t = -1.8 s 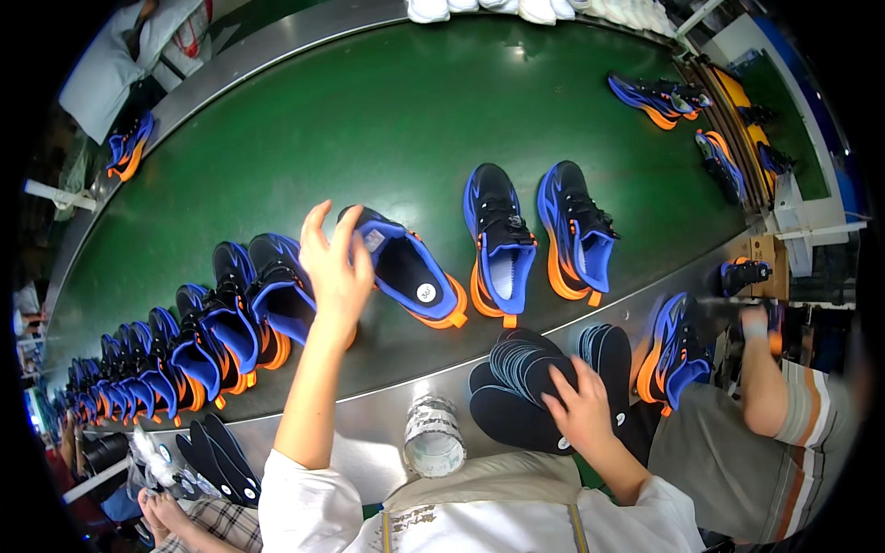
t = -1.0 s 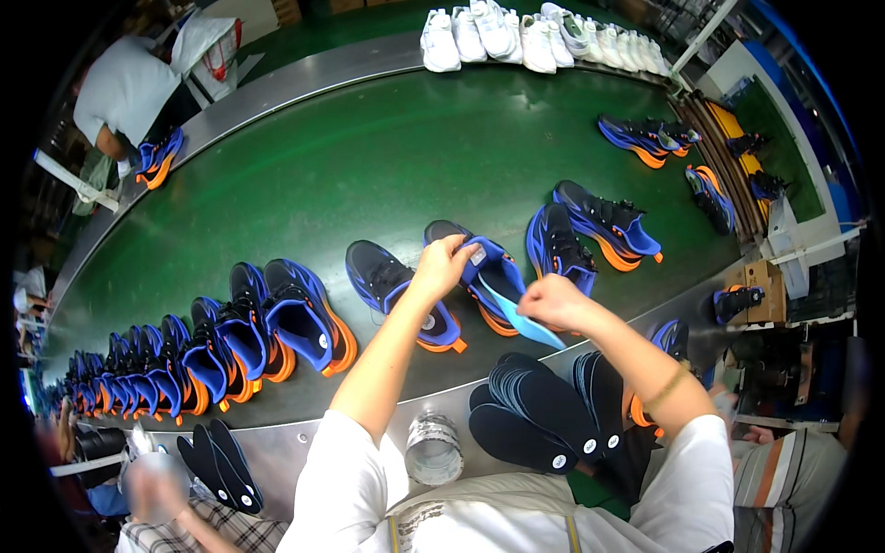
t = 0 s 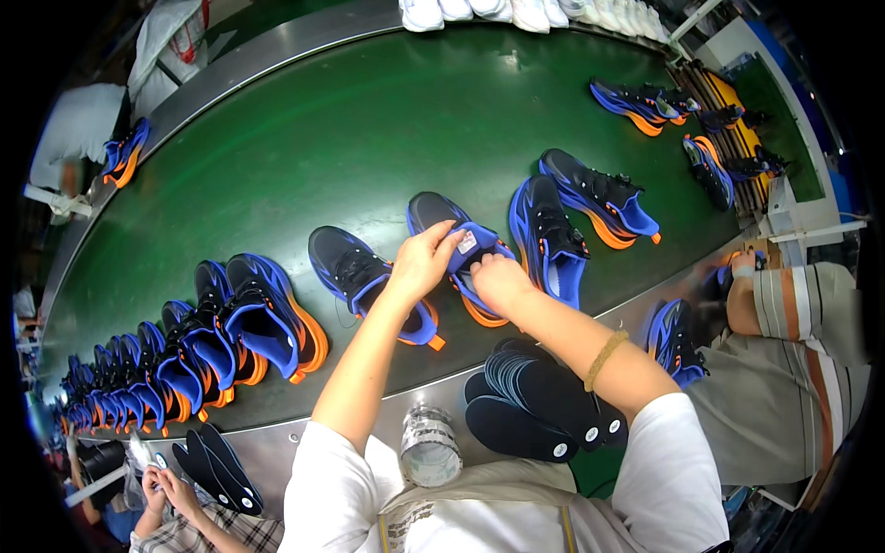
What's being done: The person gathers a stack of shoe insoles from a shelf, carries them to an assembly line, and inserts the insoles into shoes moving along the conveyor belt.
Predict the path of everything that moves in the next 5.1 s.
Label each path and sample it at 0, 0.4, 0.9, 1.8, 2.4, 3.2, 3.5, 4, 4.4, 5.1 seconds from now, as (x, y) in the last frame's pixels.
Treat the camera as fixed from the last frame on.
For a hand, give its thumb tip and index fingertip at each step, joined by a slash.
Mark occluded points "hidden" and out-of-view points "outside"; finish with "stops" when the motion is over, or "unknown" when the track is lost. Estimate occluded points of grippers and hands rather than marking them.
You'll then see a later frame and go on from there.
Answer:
black, blue and orange sneaker: (462, 259) (466, 261) (464, 257) (415, 257) stops
black, blue and orange sneaker: (548, 242) (548, 242) (548, 242) (552, 254) (515, 247) (514, 243) (508, 241) (511, 243) stops
black insole with blue underside: (480, 270) (479, 273) (492, 278) (438, 269) stops
black insole with blue underside: hidden hidden hidden (567, 386) (574, 268) (535, 247) (526, 244) (527, 246) (523, 251) (536, 267)
left hand: (458, 234)/(450, 223) (458, 235)/(451, 223) (479, 244)/(472, 211) (557, 257)/(579, 222) (519, 207)/(495, 202) (530, 216)/(501, 205) (524, 214)/(498, 204) (527, 216)/(514, 218) (522, 215)/(508, 219) (529, 245)/(526, 219)
right hand: (480, 282)/(484, 276) (492, 291)/(493, 284) (485, 315)/(497, 296) (546, 453)/(556, 430) (596, 300)/(599, 299) (549, 268)/(548, 265) (530, 270)/(533, 259) (531, 265)/(528, 264) (524, 274)/(527, 268) (563, 320)/(568, 311)

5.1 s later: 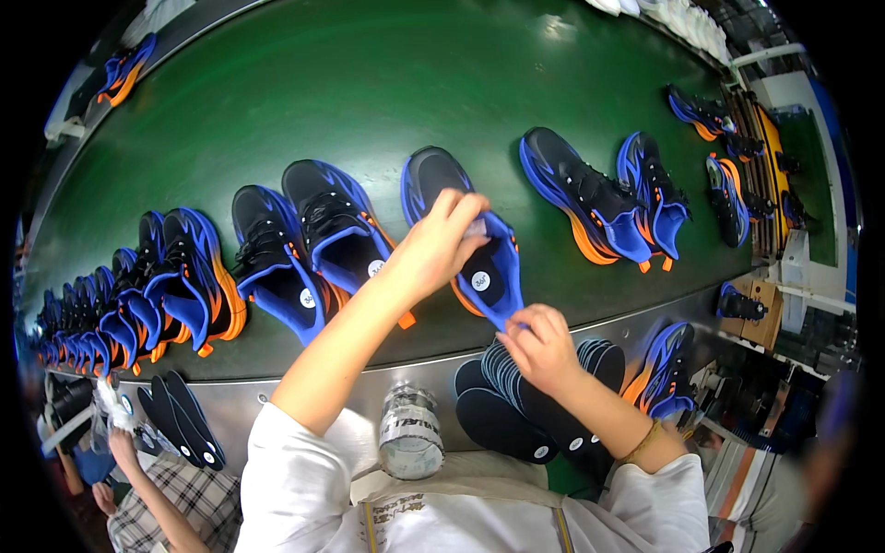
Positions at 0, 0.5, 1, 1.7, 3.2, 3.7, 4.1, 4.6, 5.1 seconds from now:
black, blue and orange sneaker: (463, 238) (449, 227) (447, 226) (450, 239) stops
black, blue and orange sneaker: (584, 198) (584, 198) (584, 198) (556, 226) (544, 229) (555, 233) stops
black insole with blue underside: (481, 272) (474, 252) (479, 262) (489, 278) stops
black insole with blue underside: hidden (560, 393) (598, 368) (609, 274) (549, 240) (582, 257) stops
stack of black and blue insoles: (496, 422) (496, 422) (496, 422) (496, 422) (496, 422) (496, 422) (553, 409) (545, 419) (529, 407)
thick stack of black and blue insoles: (534, 391) (534, 391) (534, 391) (534, 391) (534, 391) (534, 391) (591, 389) (602, 409) (593, 394)
left hand: (478, 242)/(481, 208) (493, 297)/(492, 284) (507, 294)/(490, 284) (572, 172)/(551, 179) (564, 200)/(551, 189) (559, 492)/(559, 472) (564, 414)/(528, 394) (560, 417)/(529, 388) (544, 410)/(505, 373)
right hand: (505, 339)/(513, 331) (558, 388)/(572, 355) (605, 422)/(613, 401) (606, 262)/(603, 262) (558, 270)/(556, 265) (620, 364)/(618, 318) (589, 386)/(582, 354) (606, 401)/(600, 364) (566, 415)/(623, 382)

